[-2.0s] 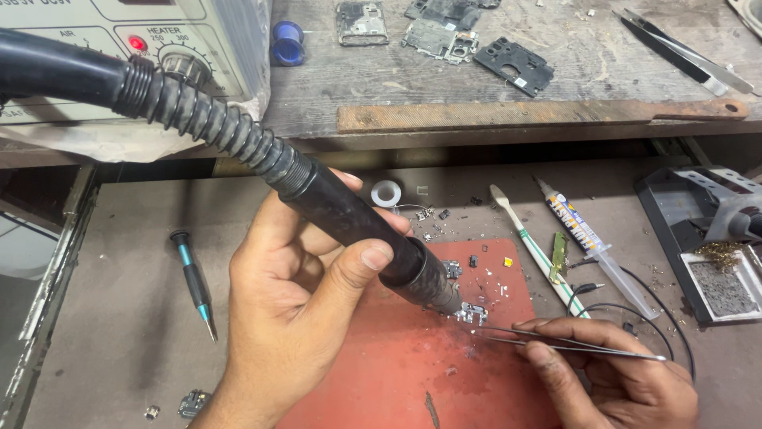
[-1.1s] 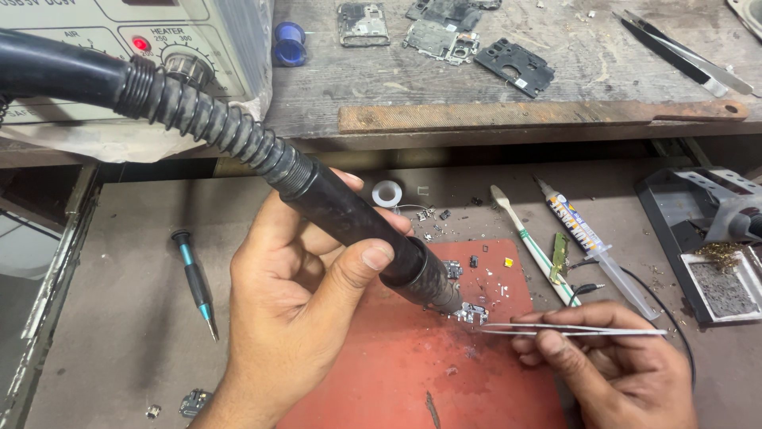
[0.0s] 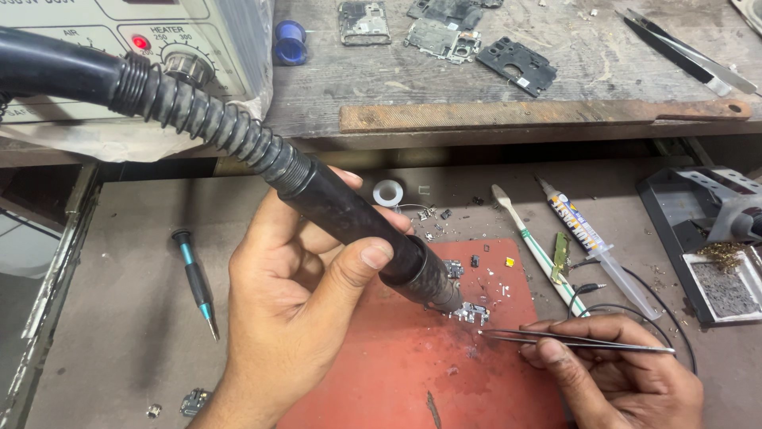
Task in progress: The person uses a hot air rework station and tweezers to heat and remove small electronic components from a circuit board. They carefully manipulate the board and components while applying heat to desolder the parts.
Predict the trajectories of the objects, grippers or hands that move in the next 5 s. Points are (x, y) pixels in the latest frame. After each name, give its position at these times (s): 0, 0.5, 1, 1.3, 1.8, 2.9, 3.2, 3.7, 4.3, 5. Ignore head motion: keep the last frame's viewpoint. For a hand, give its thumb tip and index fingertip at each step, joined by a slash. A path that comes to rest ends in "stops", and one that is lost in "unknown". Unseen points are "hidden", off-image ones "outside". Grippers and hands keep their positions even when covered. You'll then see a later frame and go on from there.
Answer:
fine-tipped metal tweezers: (577, 342) (584, 343) (579, 345) (575, 376) (515, 387) (594, 341) (592, 333) (590, 335) (589, 333) (574, 312)
right hand: (551, 340)/(557, 333) (554, 338)/(560, 332) (547, 341)/(554, 331) (546, 360)/(558, 358) (547, 382)/(527, 372) (569, 336)/(574, 327) (569, 331)/(570, 319) (564, 335)/(565, 323) (564, 332)/(568, 322) (553, 320)/(553, 300)

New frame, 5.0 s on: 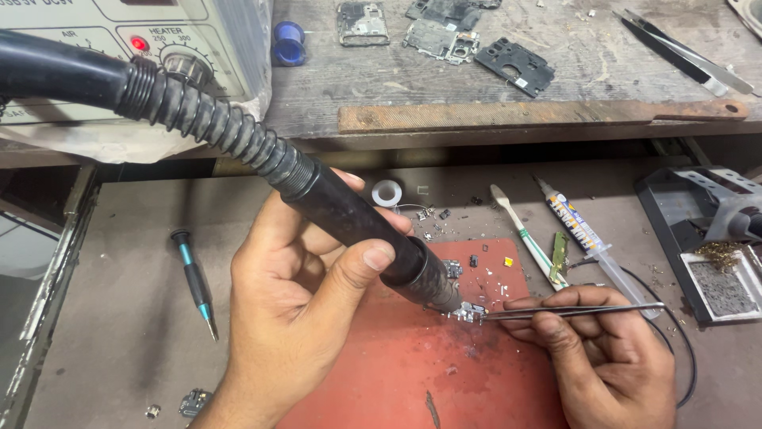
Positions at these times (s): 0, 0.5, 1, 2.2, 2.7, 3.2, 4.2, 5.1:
fine-tipped metal tweezers: (571, 311) (560, 307) (558, 307) (558, 311) (558, 309) stops
left hand: (379, 248)/(355, 187) (384, 253)/(358, 190) (385, 254)/(362, 191) (386, 256)/(362, 193) (387, 256)/(363, 193) (387, 255)/(364, 192) (387, 255)/(364, 192) (368, 243)/(338, 188)
right hand: (551, 318)/(551, 298) (537, 315)/(540, 296) stops

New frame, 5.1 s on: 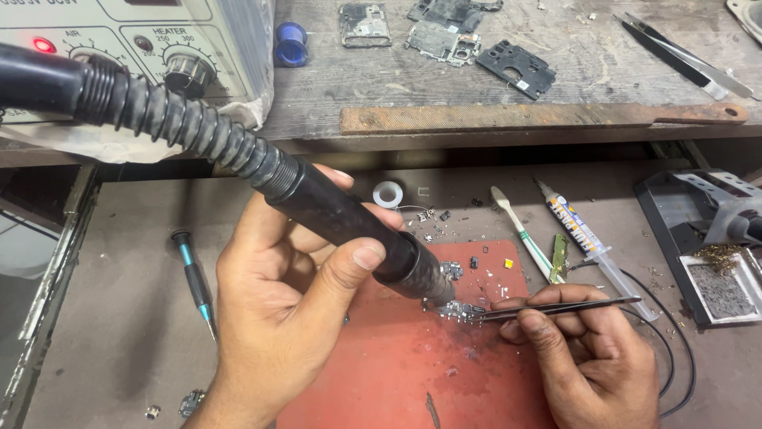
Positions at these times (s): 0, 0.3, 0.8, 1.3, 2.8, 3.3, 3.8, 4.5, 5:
fine-tipped metal tweezers: (557, 307) (560, 308) (557, 308) (558, 309) (604, 279) (600, 283) (597, 284) (604, 283) (603, 274)
right hand: (532, 319)/(538, 299) (533, 319)/(539, 299) (533, 319)/(539, 298) (534, 319)/(539, 299) (581, 282)/(582, 268) (576, 289)/(574, 276) (571, 290)/(570, 275) (578, 288)/(579, 273) (584, 276)/(584, 266)

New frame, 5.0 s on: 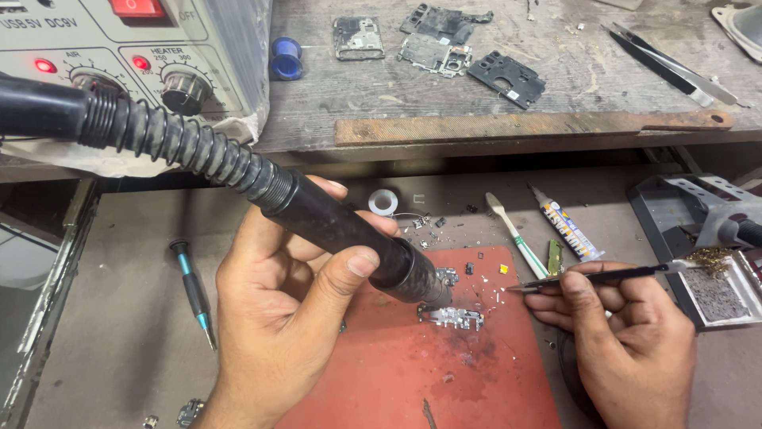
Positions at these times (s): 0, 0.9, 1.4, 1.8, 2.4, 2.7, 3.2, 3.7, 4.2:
fine-tipped metal tweezers: (595, 278) (589, 272) (587, 273) (596, 276) (575, 335) (568, 346) (538, 363) (551, 364) (585, 330)
right hand: (577, 280)/(577, 270) (569, 269)/(564, 273) (569, 271)/(567, 272) (578, 274)/(575, 270) (547, 321)/(552, 318) (529, 333)/(533, 333) (504, 350)/(514, 347) (513, 349)/(521, 344) (570, 328)/(569, 315)

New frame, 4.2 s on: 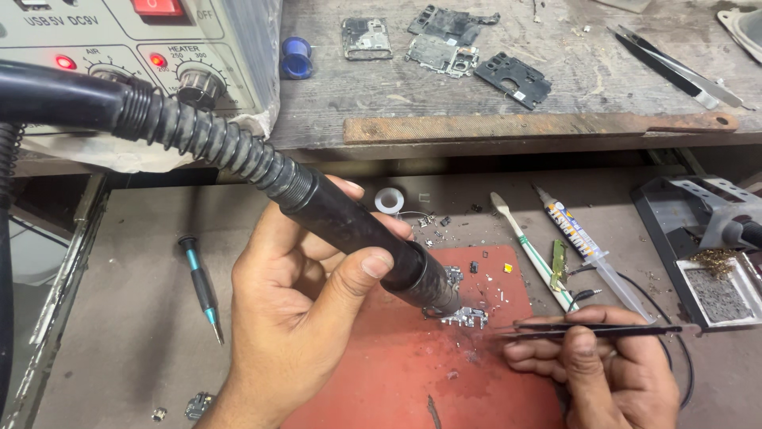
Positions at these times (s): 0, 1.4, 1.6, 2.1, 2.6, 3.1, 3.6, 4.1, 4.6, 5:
black hot air gun handpiece: (349, 223) (334, 226) stops
fine-tipped metal tweezers: (592, 330) (559, 333) (558, 340) (536, 389) (536, 391) (535, 392) (534, 390) (536, 390) (535, 391) (548, 391)
left hand: (378, 256)/(352, 198) (361, 253)/(340, 192) (358, 252)/(337, 191) (361, 254)/(338, 193) stops
right hand: (576, 328)/(575, 315) (530, 340)/(533, 320) (530, 343)/(536, 326) (515, 373)/(531, 370) (512, 375)/(527, 372) (511, 376)/(524, 370) (512, 376)/(529, 371) (511, 375)/(524, 367) stops

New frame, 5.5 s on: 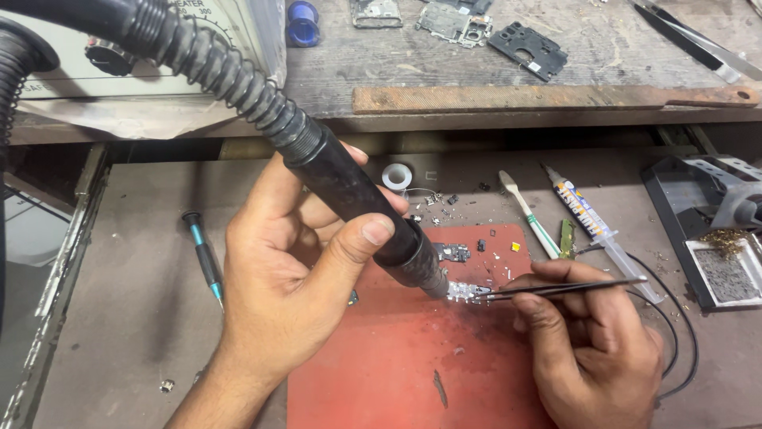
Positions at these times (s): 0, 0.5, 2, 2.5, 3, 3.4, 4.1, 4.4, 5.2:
fine-tipped metal tweezers: (560, 288) (536, 282) (531, 282) stops
right hand: (533, 295)/(544, 266) (512, 286)/(525, 264) (509, 288)/(519, 267) stops

